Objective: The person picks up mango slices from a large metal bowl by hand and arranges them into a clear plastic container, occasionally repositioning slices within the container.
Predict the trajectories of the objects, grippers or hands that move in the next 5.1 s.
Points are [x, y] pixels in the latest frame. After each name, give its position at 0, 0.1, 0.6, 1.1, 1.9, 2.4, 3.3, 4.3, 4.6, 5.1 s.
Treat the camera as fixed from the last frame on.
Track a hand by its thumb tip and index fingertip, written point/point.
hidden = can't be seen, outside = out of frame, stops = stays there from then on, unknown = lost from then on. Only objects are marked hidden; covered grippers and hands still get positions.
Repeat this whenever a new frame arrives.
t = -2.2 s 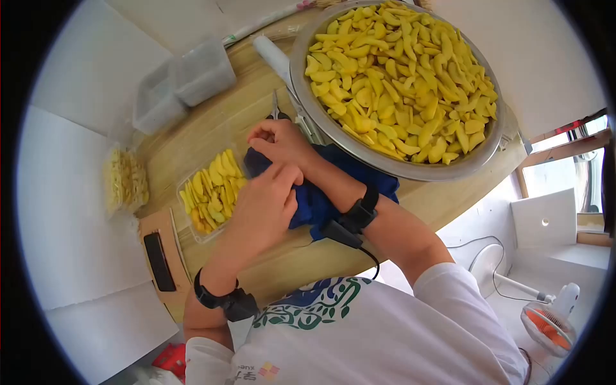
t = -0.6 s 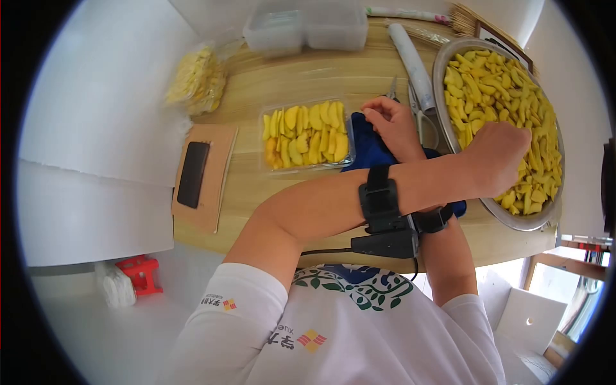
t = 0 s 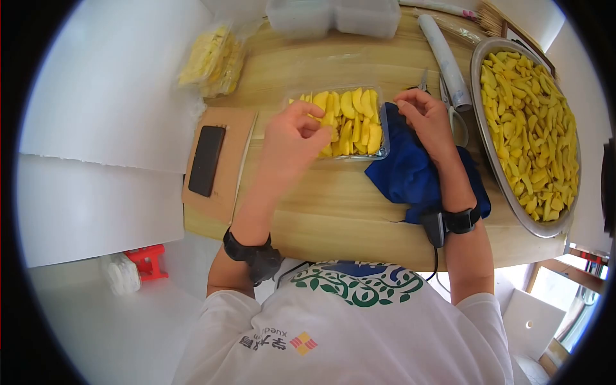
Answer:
yellow mango slice: [328, 119] [334, 123] [338, 125] stops
left hand: [333, 130]/[325, 119] [338, 133]/[330, 122] [339, 134]/[333, 120] [340, 141]/[336, 125] [342, 138]/[337, 122] [340, 135]/[335, 121] [415, 179]/[414, 171] [509, 95]/[515, 91] [508, 95]/[512, 93] [492, 75]/[492, 63]

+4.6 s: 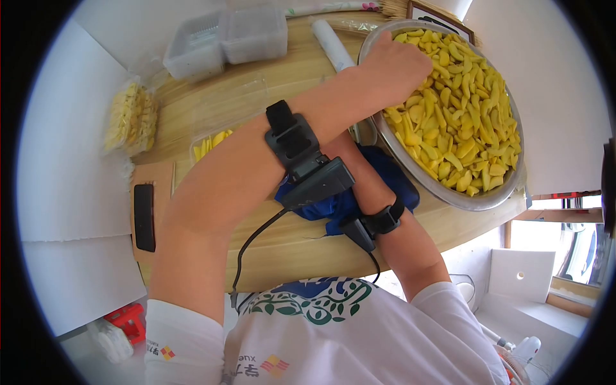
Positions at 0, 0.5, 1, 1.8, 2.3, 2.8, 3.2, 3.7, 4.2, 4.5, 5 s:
thin yellow mango slice: hidden [369, 69] [202, 179] [226, 167] stops
left hand: [408, 79]/[412, 75] [363, 69]/[363, 55] [201, 182]/[197, 176] [226, 197]/[229, 186] [226, 195]/[228, 185] [226, 195]/[227, 188] [221, 183]/[223, 171] [231, 185]/[219, 187] [228, 183]/[221, 183] [225, 181]/[220, 182] [233, 185]/[226, 181]
right hand: [293, 121]/[295, 106] [297, 122]/[293, 120] stops

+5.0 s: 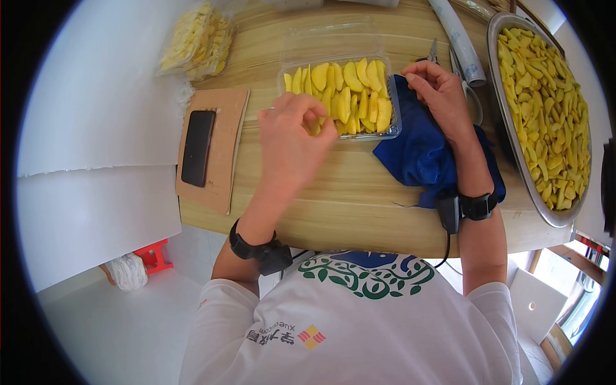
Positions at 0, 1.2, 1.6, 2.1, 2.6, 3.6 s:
yellow mango slice: hidden hidden [532, 80] [535, 80] [532, 79] [501, 42]
left hand: [331, 124]/[324, 118] [527, 104]/[526, 90] [525, 86]/[524, 73] [531, 90]/[528, 79] [529, 83]/[530, 67] [493, 53]/[479, 40]
right hand: [411, 76]/[406, 74] [432, 73]/[434, 48] [412, 77]/[411, 68] [411, 74]/[408, 73] stops

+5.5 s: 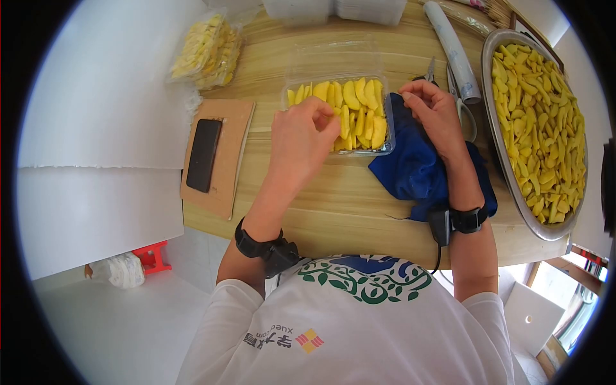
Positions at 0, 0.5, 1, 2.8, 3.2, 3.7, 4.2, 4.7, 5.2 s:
yellow mango slice: [337, 113] [335, 121] [335, 115] [326, 120] stops
left hand: [337, 120]/[330, 115] [325, 119]/[322, 114] [337, 124]/[332, 113] [336, 138]/[331, 118] [402, 160]/[406, 140] [421, 171]/[426, 163] [421, 176]/[427, 167] [424, 169]/[429, 159] [541, 156]/[549, 149]

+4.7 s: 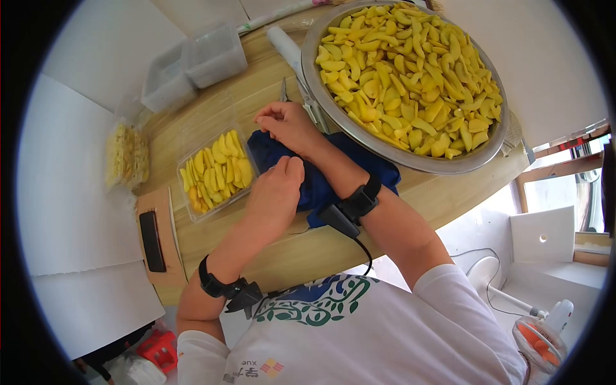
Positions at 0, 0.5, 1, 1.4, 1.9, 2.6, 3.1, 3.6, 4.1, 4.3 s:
curved golden mango slice: hidden hidden hidden hidden [181, 205] [199, 196] [205, 196] [211, 202] stops
left hand: [299, 182]/[296, 172] [398, 100]/[403, 87] [403, 97]/[404, 89] [382, 107]/[377, 97] [186, 211]/[180, 201] [203, 199]/[199, 192] [209, 202]/[204, 193] [206, 209]/[200, 200] [210, 210]/[205, 201] [211, 210]/[208, 201]

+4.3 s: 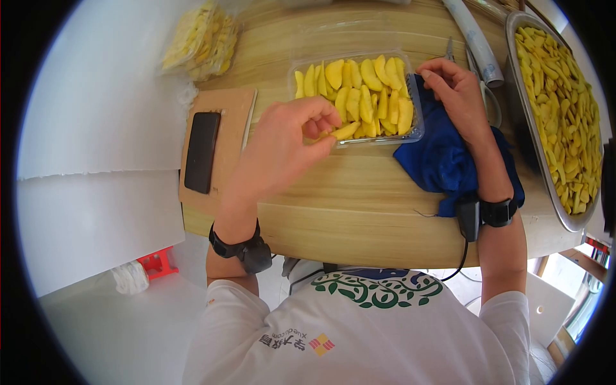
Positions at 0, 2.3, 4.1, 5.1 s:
left hand: [335, 141]/[333, 127] [332, 110]/[330, 106] [333, 124]/[342, 109] [350, 137]/[351, 127]

